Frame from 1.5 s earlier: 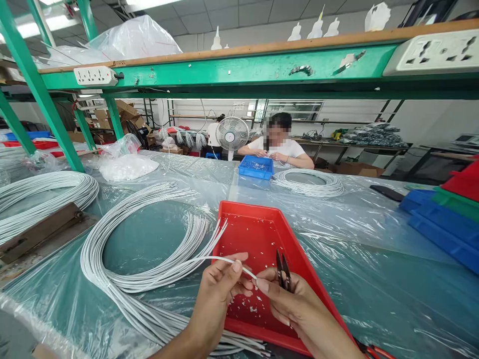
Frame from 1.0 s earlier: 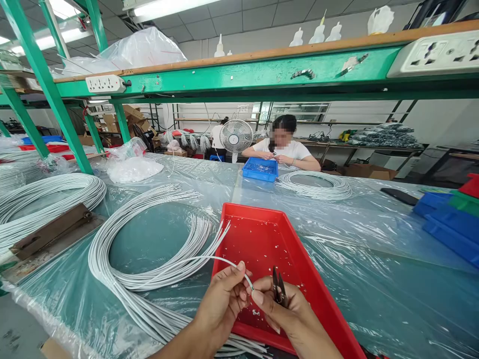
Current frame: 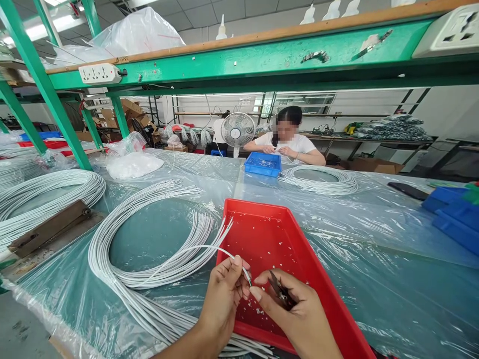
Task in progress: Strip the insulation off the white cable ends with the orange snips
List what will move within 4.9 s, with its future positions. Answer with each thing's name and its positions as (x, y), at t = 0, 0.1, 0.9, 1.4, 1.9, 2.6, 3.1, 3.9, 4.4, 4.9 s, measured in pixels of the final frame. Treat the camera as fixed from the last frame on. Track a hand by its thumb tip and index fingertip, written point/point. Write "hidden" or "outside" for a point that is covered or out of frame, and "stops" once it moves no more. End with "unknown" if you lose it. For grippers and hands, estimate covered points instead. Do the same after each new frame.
black thread snips: (281, 292) (287, 295) (274, 300) (275, 290) (271, 294) (270, 293) (270, 295) (280, 301) (264, 318) (283, 289)
right hand: (252, 285)/(257, 293) (256, 282)/(257, 287) (264, 288)/(256, 288) (259, 292)/(258, 298) (255, 297)/(262, 308) (253, 297)/(260, 309) (252, 301)/(261, 313) (259, 295)/(248, 286) (267, 303)/(256, 300) (264, 293)/(260, 280)

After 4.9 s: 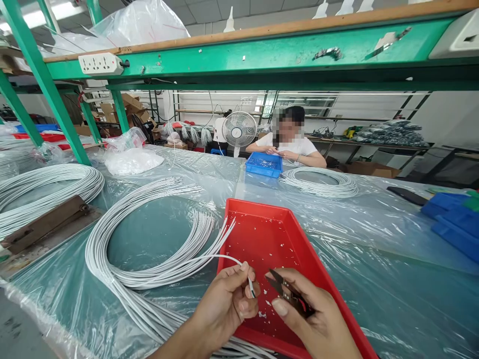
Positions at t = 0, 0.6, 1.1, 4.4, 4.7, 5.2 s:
black thread snips: (290, 294) (275, 303) (273, 304) hidden (298, 309) (292, 306)
white cable: (228, 257) (227, 256) (227, 258) (226, 271) (228, 278) (228, 281)
left hand: (253, 264)/(253, 279) (254, 266)/(254, 278) (254, 265)/(254, 280) (248, 269)/(258, 283) (249, 274)/(260, 282) (251, 278)/(261, 285)
right hand: (271, 298)/(266, 284) (265, 309)/(260, 314) (265, 312)/(258, 307) unknown

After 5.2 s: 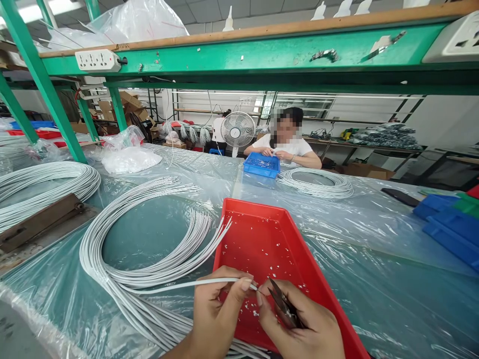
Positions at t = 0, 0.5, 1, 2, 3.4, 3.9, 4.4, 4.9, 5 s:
black thread snips: (285, 305) (282, 304) (279, 309) (294, 276) (314, 291) (288, 271) (296, 277) stops
white cable: (223, 280) (222, 281) (221, 277) (222, 264) (268, 286) (267, 289) (252, 282) stops
left hand: (246, 277)/(255, 285) (248, 277)/(255, 284) (249, 274)/(255, 286) (243, 262)/(256, 274) (271, 289)/(283, 290) (271, 286)/(273, 299) (261, 280)/(264, 293) (264, 284)/(268, 296) (264, 283)/(269, 297)
right hand: (261, 295)/(260, 299) (262, 296)/(260, 296) (260, 300)/(257, 300) (277, 271)/(277, 274) (280, 284)/(277, 293) (273, 278)/(271, 285) (269, 278)/(264, 281) (269, 279)/(268, 282) (270, 281)/(269, 283)

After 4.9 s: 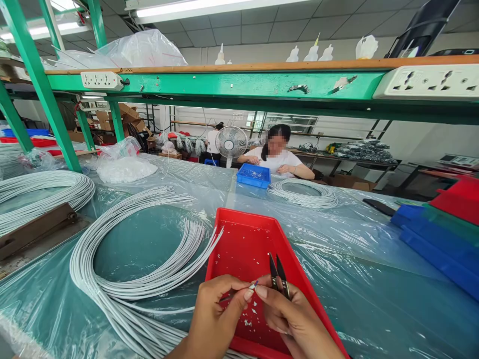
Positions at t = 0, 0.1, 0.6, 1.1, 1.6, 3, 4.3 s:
black thread snips: (279, 278) (279, 278) (282, 279) (268, 276) (275, 268) (262, 285) (264, 292)
white cable: (243, 289) (243, 289) (251, 291) (251, 295) (244, 283) (236, 273) (238, 275)
left hand: (251, 289)/(256, 300) (251, 287)/(257, 301) (252, 288)/(257, 306) (250, 290)/(257, 307) (248, 277)/(251, 294) (237, 267)/(245, 281) (238, 269)/(246, 284)
right hand: (256, 284)/(256, 288) (256, 285)/(257, 289) (258, 278)/(258, 291) (257, 283)/(260, 296) (271, 266)/(260, 273) (257, 288)/(254, 278) (257, 295)/(254, 287)

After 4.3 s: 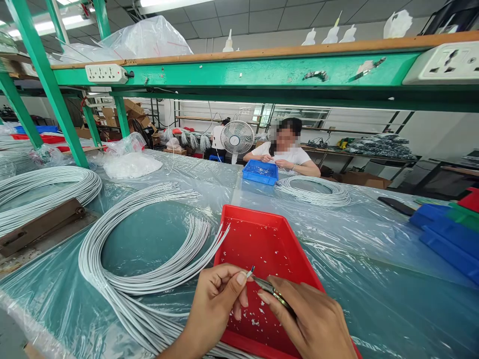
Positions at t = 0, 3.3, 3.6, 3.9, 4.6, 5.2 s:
black thread snips: (275, 294) hidden (373, 325) stops
orange-handled snips: hidden (352, 331) (303, 303) (273, 278) (284, 291) (285, 285)
white cable: hidden (224, 231) (227, 242) (235, 261) (230, 272) (245, 269)
left hand: (247, 270)/(255, 285) (229, 244)/(227, 242) (225, 249)/(230, 240) (232, 269)/(236, 263) (253, 274)/(265, 294) (251, 271)/(252, 272)
right hand: (267, 297)/(264, 288) (334, 325)/(336, 315) (278, 289)/(295, 299) (251, 272)/(261, 274) (259, 275)/(274, 282) (259, 272)/(267, 274)

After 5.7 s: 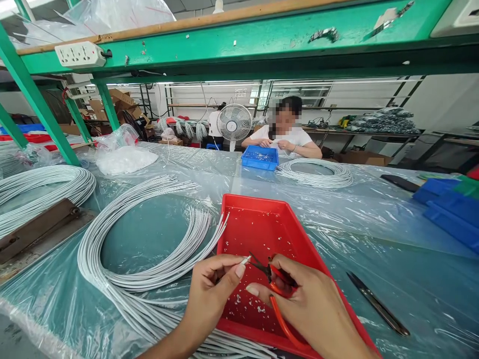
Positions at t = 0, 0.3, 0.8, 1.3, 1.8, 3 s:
white cable: (244, 261) (242, 268) (244, 269) stops
left hand: (245, 267)/(249, 261) (247, 273)/(252, 269) (246, 272)/(254, 272) (247, 275)/(254, 272) (249, 275)/(254, 280) (249, 278)/(255, 274)
right hand: (256, 284)/(283, 290) (253, 287)/(282, 293) (256, 286)/(288, 295) (253, 283)/(291, 296) (256, 282)/(289, 296) (254, 279)/(261, 285)

